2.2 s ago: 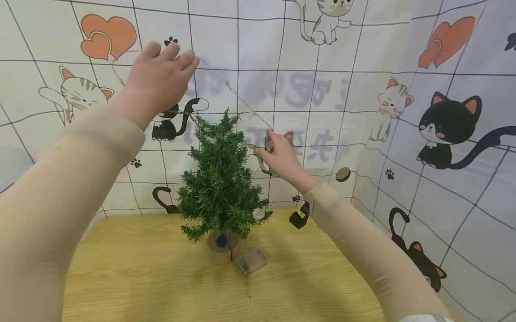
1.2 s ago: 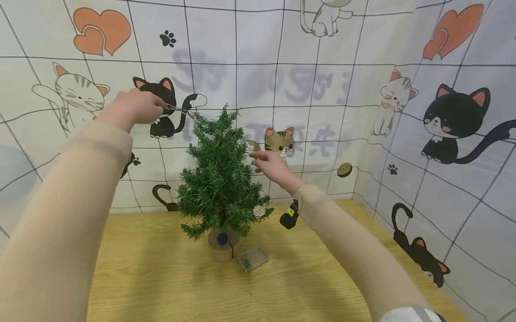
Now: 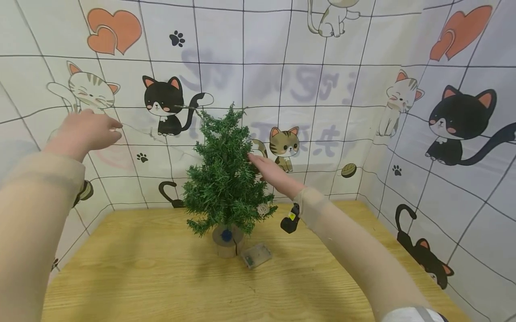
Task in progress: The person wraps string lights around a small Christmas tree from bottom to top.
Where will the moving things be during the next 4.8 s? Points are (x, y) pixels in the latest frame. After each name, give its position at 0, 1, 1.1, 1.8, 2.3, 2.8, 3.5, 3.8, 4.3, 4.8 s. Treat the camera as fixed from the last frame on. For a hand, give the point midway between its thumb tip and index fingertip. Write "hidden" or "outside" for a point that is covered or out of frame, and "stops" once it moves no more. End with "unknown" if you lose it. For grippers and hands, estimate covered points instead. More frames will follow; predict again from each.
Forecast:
string lights with woven ball ornaments: (189, 149) (172, 148) (174, 147) (202, 128) (215, 134) (225, 144) (233, 144) (239, 137) (242, 129) (246, 122)
left hand: (120, 128) (116, 133) (127, 133) (199, 123) (220, 129) (223, 146) (239, 132) (241, 121) (243, 110) (233, 94)
right hand: (252, 155) (241, 135) (236, 135) (214, 133) (224, 137) (240, 148) (255, 152) (256, 144) (258, 138) (261, 138)

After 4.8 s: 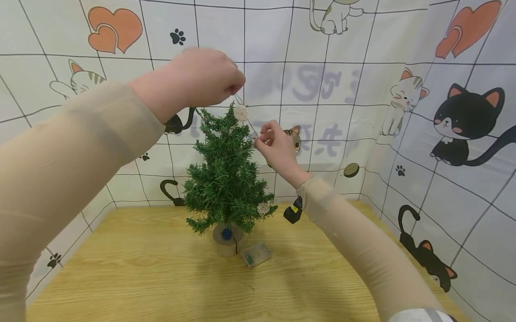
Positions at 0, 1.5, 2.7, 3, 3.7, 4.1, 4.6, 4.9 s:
string lights with woven ball ornaments: (245, 121) (229, 134) (237, 136) (238, 135) (243, 135) (242, 139) (236, 143) (230, 142)
left hand: (231, 92) (188, 103) (233, 121) (235, 123) (241, 124) (238, 128) (233, 121) (223, 113)
right hand: (260, 137) (247, 136) (245, 141) (246, 141) (255, 135) (248, 144) (244, 156) (244, 156)

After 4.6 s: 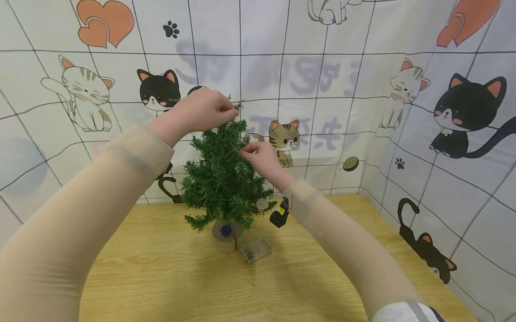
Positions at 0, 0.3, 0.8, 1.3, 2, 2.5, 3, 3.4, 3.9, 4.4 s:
string lights with woven ball ornaments: (234, 139) (228, 138) (223, 135) (223, 133) (224, 135) (223, 138) (223, 139) (222, 139) (216, 136) (217, 137)
left hand: (231, 117) (219, 108) (191, 98) (190, 101) (205, 112) (202, 113) (203, 116) (197, 118) (195, 111) (199, 109)
right hand: (242, 152) (243, 152) (245, 146) (246, 145) (241, 137) (244, 153) stops

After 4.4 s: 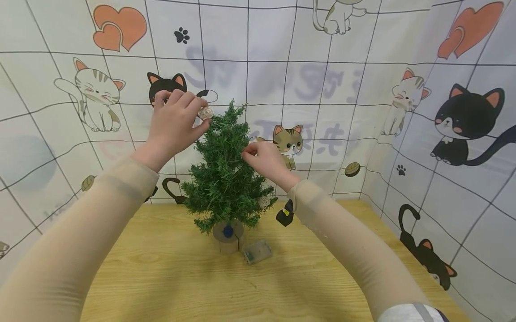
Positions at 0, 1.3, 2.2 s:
left hand: (208, 111) (224, 108) (227, 110)

